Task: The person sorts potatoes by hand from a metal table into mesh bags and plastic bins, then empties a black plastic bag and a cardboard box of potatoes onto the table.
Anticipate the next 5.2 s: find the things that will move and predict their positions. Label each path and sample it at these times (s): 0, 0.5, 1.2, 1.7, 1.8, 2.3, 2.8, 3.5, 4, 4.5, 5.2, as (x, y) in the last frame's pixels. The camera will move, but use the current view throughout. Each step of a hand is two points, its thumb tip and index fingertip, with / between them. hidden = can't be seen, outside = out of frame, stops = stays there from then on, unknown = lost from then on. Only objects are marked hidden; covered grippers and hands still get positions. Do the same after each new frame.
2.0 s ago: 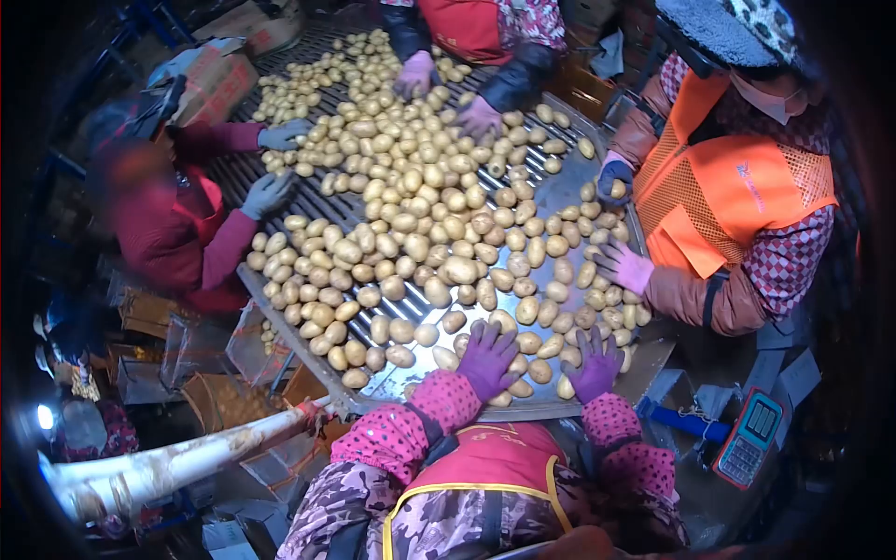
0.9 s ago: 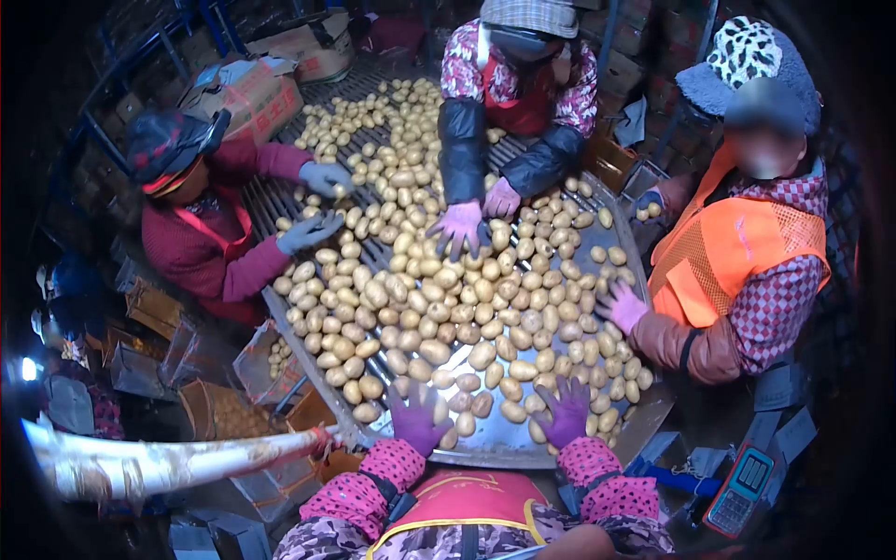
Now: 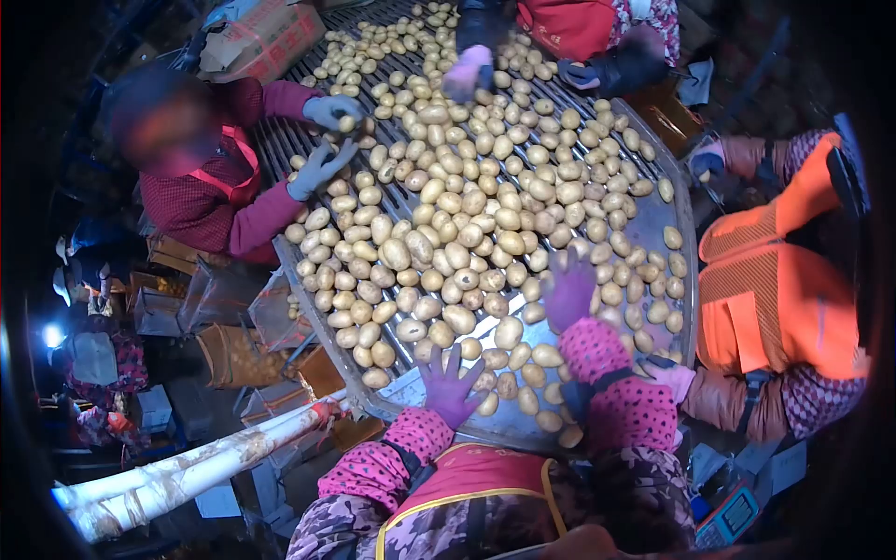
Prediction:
handful of large yellow potatoes: hidden hidden hidden (437, 405) (435, 404) (431, 414) (415, 426) (410, 414) (410, 406) (417, 377) (399, 424)
left hand: (484, 396)/(483, 364) (475, 425)/(487, 400) (447, 398)/(445, 382) (434, 390)/(447, 384) (442, 398)/(448, 387) (415, 394)/(447, 389) (406, 407)/(426, 403) (392, 394)/(414, 387) (394, 382)/(422, 382) (401, 347)/(428, 338) (387, 394)/(414, 381)
right hand: (544, 286)/(556, 254) (547, 434)/(560, 409) (495, 349)/(487, 332) (451, 341)/(439, 320) (454, 336)/(439, 315) (467, 432)/(473, 402) (477, 430)/(475, 406) (392, 310)/(387, 284) (430, 321)/(421, 307) (456, 307)/(448, 282) (456, 374)/(459, 349)

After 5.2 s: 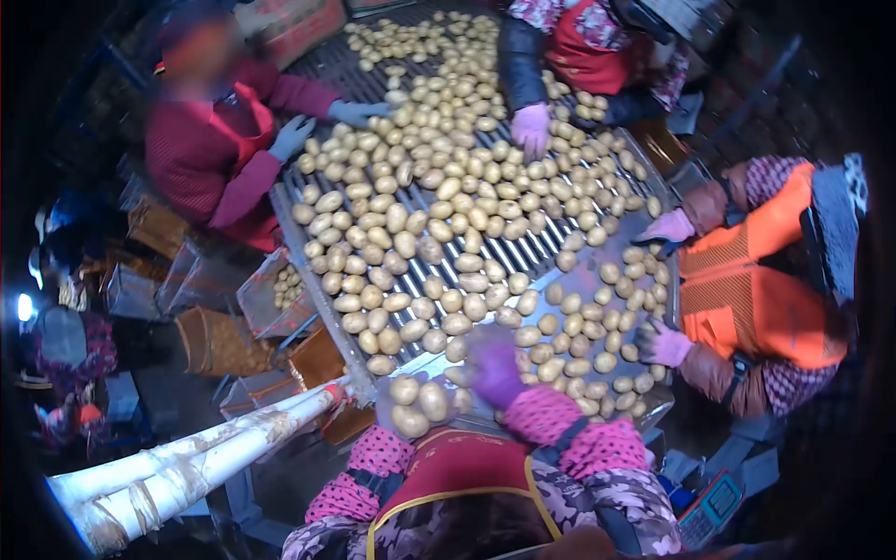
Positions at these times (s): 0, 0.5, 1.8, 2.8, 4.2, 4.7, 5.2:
handful of large yellow potatoes: (417, 406) (420, 423) (407, 385) (427, 361) (457, 317) (451, 319) (440, 367)
oval yellow potato: hidden hidden hidden hidden (492, 312) (488, 314) (487, 353)
left hand: (407, 375)/(433, 364) (413, 403)/(452, 390) (391, 361)/(414, 352) (424, 340)/(442, 332) (457, 297)/(469, 288) (455, 309)/(459, 296) (462, 360)/(465, 342)
right hand: (467, 360)/(471, 336) (521, 329)/(539, 305) (467, 303)/(453, 285) (458, 307)/(453, 292) (486, 343)/(502, 304) (500, 329)/(492, 301) (488, 364)/(491, 335)

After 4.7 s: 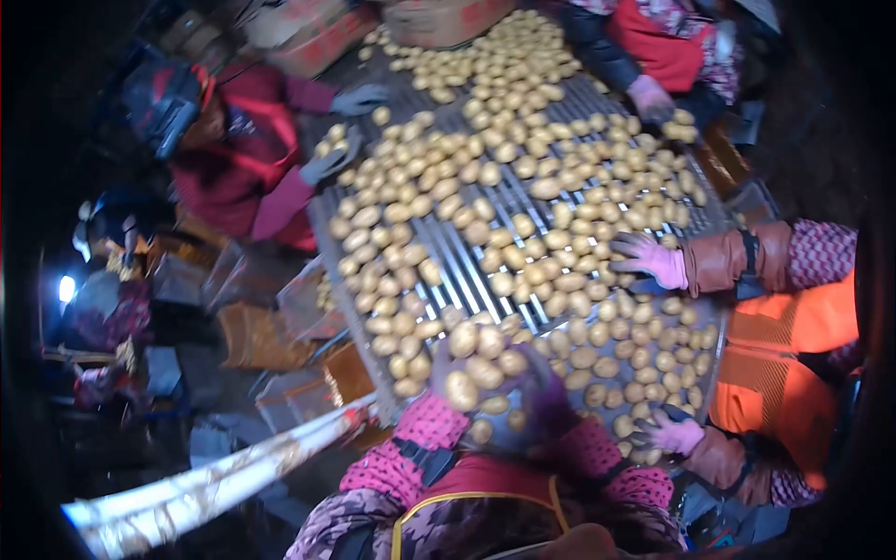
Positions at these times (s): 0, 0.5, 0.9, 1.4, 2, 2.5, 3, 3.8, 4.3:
handful of large yellow potatoes: (475, 363) (454, 415) (394, 489) (331, 480) (314, 474) (342, 498) (360, 494) hidden hidden
oval yellow potato: (512, 363) (505, 401) (464, 458) (397, 465) (391, 457) (375, 439) (395, 444) (463, 448) (504, 428)
left hand: (479, 354)/(486, 338) (475, 413)/(481, 394) (391, 473)/(405, 474) (325, 469)/(321, 469) (316, 458)/(315, 458) (338, 465)/(337, 472) (356, 481)/(371, 467) (402, 446)/(426, 450) (425, 412)/(448, 411)
right hand: (521, 380)/(519, 349) (503, 414)/(512, 383) (460, 470)/(465, 436) (397, 477)/(397, 447) (392, 471)/(394, 441) (375, 445)/(376, 428) (405, 444)/(394, 444) (464, 455)/(463, 438) (495, 436)/(511, 413)

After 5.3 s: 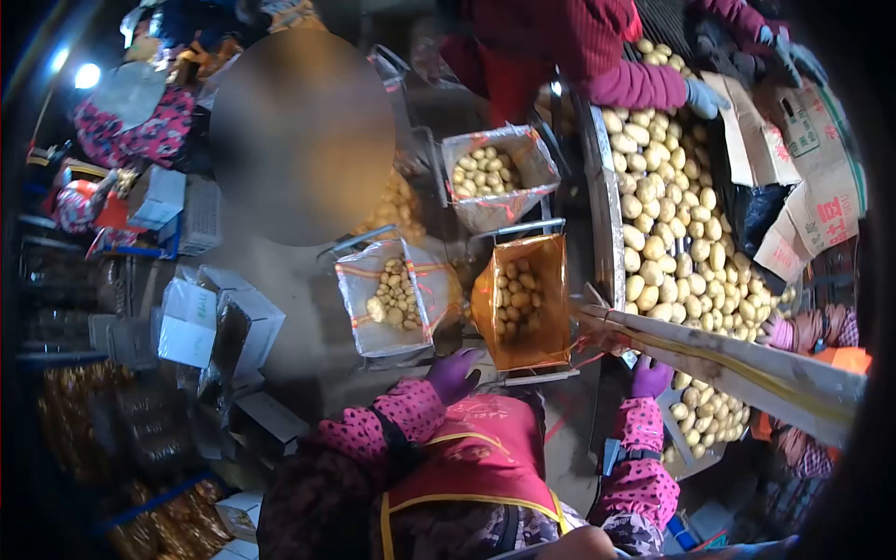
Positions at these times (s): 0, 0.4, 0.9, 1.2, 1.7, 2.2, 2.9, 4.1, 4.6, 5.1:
left hand: (478, 373)/(483, 360) (474, 339)/(472, 336) (468, 342)/(473, 327) (473, 337)/(471, 328) (472, 332)/(479, 316) (476, 337)/(475, 328) stops
right hand: (648, 349)/(658, 344) (655, 352)/(665, 347) (531, 361)/(536, 343) (486, 305)/(488, 304) (481, 314)/(482, 312) (536, 275)/(514, 277) (492, 296)/(501, 295) (493, 292)/(500, 292) (488, 301)/(494, 302) (484, 314)/(490, 316)

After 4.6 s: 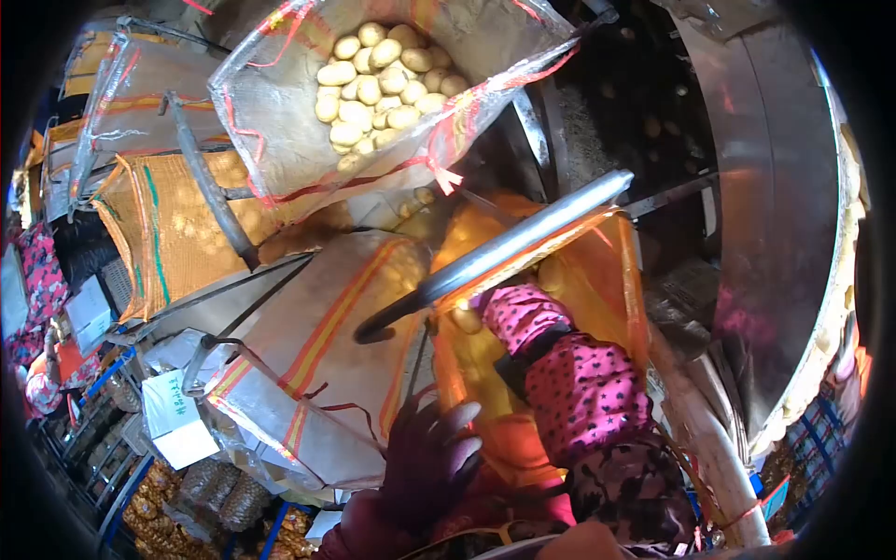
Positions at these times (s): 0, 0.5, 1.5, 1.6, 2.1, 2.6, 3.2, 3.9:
left hand: (476, 455)/(471, 443) (470, 458)/(466, 448) (484, 536)/(488, 523) (533, 542)/(539, 529) (756, 458)/(784, 437) (769, 462)/(789, 445) (778, 456)/(791, 433) (819, 369)/(842, 337)
right hand: (472, 281)/(482, 274) (473, 307)/(483, 301) (671, 537)/(682, 517) (709, 517)/(722, 499) (783, 434)/(799, 413) (792, 435)/(802, 422) (783, 422)/(812, 387) (791, 441)/(809, 428)

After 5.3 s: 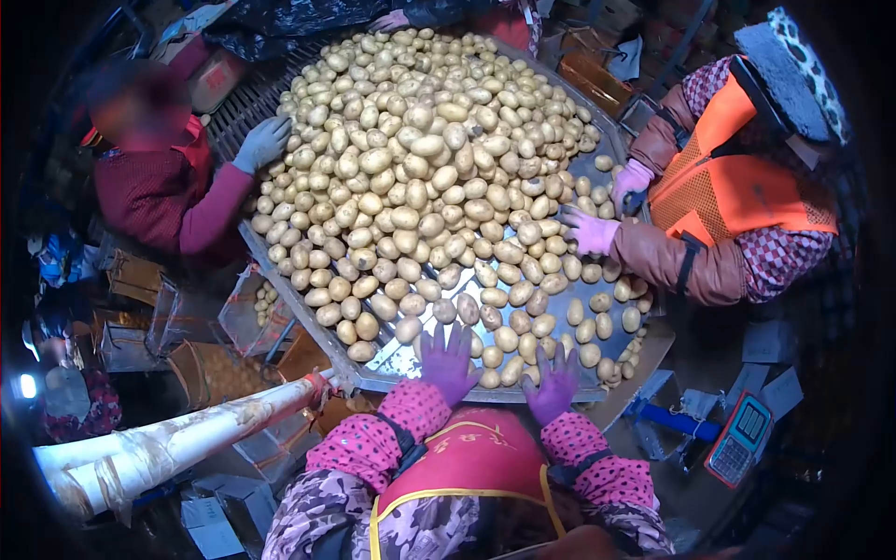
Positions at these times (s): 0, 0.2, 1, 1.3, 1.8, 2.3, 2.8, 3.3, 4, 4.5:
small oblong potato: hidden hidden hidden (467, 373) (467, 373) (432, 378) hidden hidden hidden hidden
left hand: (480, 372)/(468, 330) (492, 367)/(499, 336) (457, 361)/(443, 325) (459, 387)/(451, 350) (446, 349)/(421, 319) (428, 353)/(445, 359) (400, 355)/(393, 347) (465, 340)/(441, 312) (408, 329)/(418, 328) (432, 341)/(461, 343)
right hand: (525, 379)/(539, 350) (523, 369)/(532, 335) (516, 324)/(516, 293) (488, 343)/(471, 325) (487, 331)/(483, 304) (526, 400)/(523, 374) (463, 381)/(447, 353) (540, 326)/(554, 298) (468, 359)/(449, 343) (460, 374)/(459, 339)

